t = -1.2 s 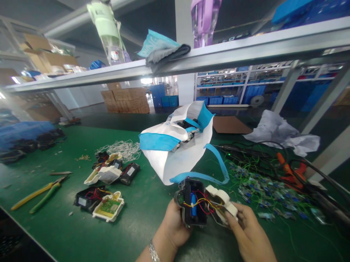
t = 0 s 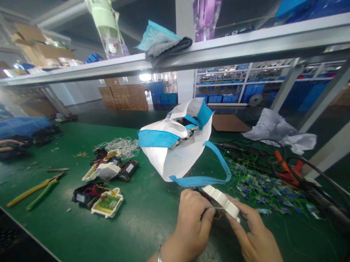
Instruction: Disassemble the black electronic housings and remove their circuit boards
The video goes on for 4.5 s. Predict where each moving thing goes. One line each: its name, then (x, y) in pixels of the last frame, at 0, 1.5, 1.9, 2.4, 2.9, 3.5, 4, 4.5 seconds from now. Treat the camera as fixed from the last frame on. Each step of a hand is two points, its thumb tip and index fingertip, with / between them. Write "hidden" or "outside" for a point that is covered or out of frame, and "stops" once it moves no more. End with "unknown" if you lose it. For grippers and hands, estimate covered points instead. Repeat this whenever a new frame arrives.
black housing with white circuit board cover: (219, 204) (226, 210) (223, 214) (224, 216) (225, 215) (227, 211) hidden hidden
thin white rubber gasket: (214, 208) (199, 200) (208, 212) (215, 231) (210, 222) (187, 191) (133, 162) (127, 145)
left hand: (211, 209)/(214, 215) (194, 193)/(192, 199) (213, 207)/(215, 210) (231, 256)/(216, 226) (229, 246)/(218, 207) (192, 190)/(193, 194) (137, 155)/(139, 156) (130, 150)/(131, 143)
right hand: (233, 214)/(229, 199) (243, 196)/(242, 192) (237, 199)/(237, 195) (236, 199)/(236, 195) (236, 200)/(240, 195) (239, 199)/(240, 191) unknown

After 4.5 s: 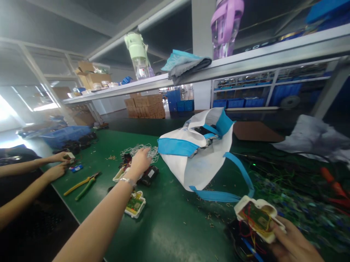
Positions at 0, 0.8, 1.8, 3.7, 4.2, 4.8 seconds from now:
black housing with white circuit board cover: hidden (249, 238) (150, 189) (154, 190) stops
left hand: (153, 158)/(154, 151) (226, 208)/(230, 221) (156, 196)/(154, 187) (210, 160)/(206, 161) unknown

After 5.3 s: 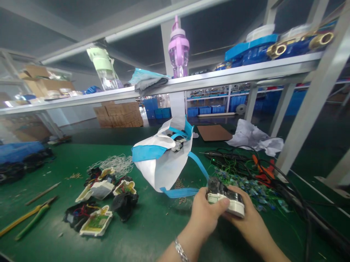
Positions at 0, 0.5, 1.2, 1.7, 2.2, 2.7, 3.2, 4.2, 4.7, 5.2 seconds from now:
black housing with white circuit board cover: (225, 198) (238, 196) (241, 197) (266, 194) (258, 191) (246, 196) (211, 218) (198, 220) stops
green seal wire: hidden (223, 194) (230, 201) (254, 227) (210, 176) hidden hidden hidden hidden hidden
black electric screwdriver: (317, 218) (317, 218) (317, 218) (317, 218) (317, 218) (317, 218) (317, 218) (299, 206) hidden hidden
left hand: (226, 199)/(217, 192) (221, 201)/(221, 209) (229, 205)/(233, 219) (243, 237)/(249, 255) (204, 175)/(203, 176) (243, 191)/(219, 167) (213, 213)/(202, 203) (190, 226)/(189, 208) (193, 230)/(189, 207) (191, 237)/(189, 201)
right hand: (225, 207)/(229, 189) (235, 201)/(246, 191) (235, 200)/(247, 198) (262, 191)/(265, 191) (276, 194)/(260, 181) (259, 195)/(246, 188) (217, 239)/(218, 210) (305, 211)/(311, 211) unknown

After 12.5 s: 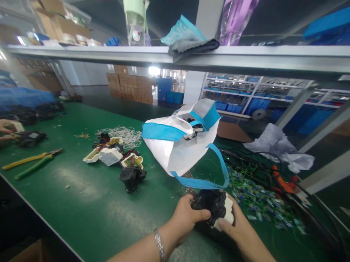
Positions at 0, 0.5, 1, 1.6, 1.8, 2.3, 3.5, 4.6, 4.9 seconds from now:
black housing with white circuit board cover: (214, 207) (213, 219) (211, 210) (210, 209) (209, 208) (202, 207) (193, 200) (201, 209) (197, 207)
thin white rubber gasket: hidden hidden hidden hidden hidden hidden (199, 194) (221, 187) (218, 197)
left hand: (212, 213)/(205, 198) (215, 217)/(209, 206) (201, 199)/(198, 190) (196, 197)/(198, 191) (198, 197)/(200, 190) (201, 195)/(202, 190) (197, 190)/(198, 180) (197, 192)/(198, 187) (189, 186)/(193, 188)
right hand: (220, 212)/(221, 191) (213, 236)/(216, 204) (224, 220)/(227, 197) (236, 219)/(227, 197) (229, 217)/(225, 197) (219, 214)/(216, 206) (197, 204)/(195, 207) (232, 185)/(234, 196) (224, 187)/(225, 191)

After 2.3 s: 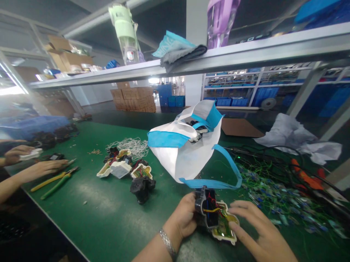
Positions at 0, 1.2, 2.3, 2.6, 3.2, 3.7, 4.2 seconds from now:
black housing with white circuit board cover: (214, 215) (203, 208) (213, 217) (209, 216) (212, 227) (204, 212) (200, 206)
thin white rubber gasket: hidden (208, 202) (231, 191) (230, 202) (232, 208) (228, 211) (225, 222)
left hand: (211, 202)/(212, 196) (206, 197)/(206, 186) (206, 198)/(207, 193) (198, 193)/(202, 195) (206, 207)/(207, 201) (193, 192)/(192, 189) (188, 187)/(188, 181)
right hand: (232, 221)/(229, 213) (207, 212)/(207, 215) (242, 188)/(247, 200) (235, 191)/(237, 195) (238, 188)/(241, 198) (229, 200)/(227, 202) (221, 215)/(223, 217)

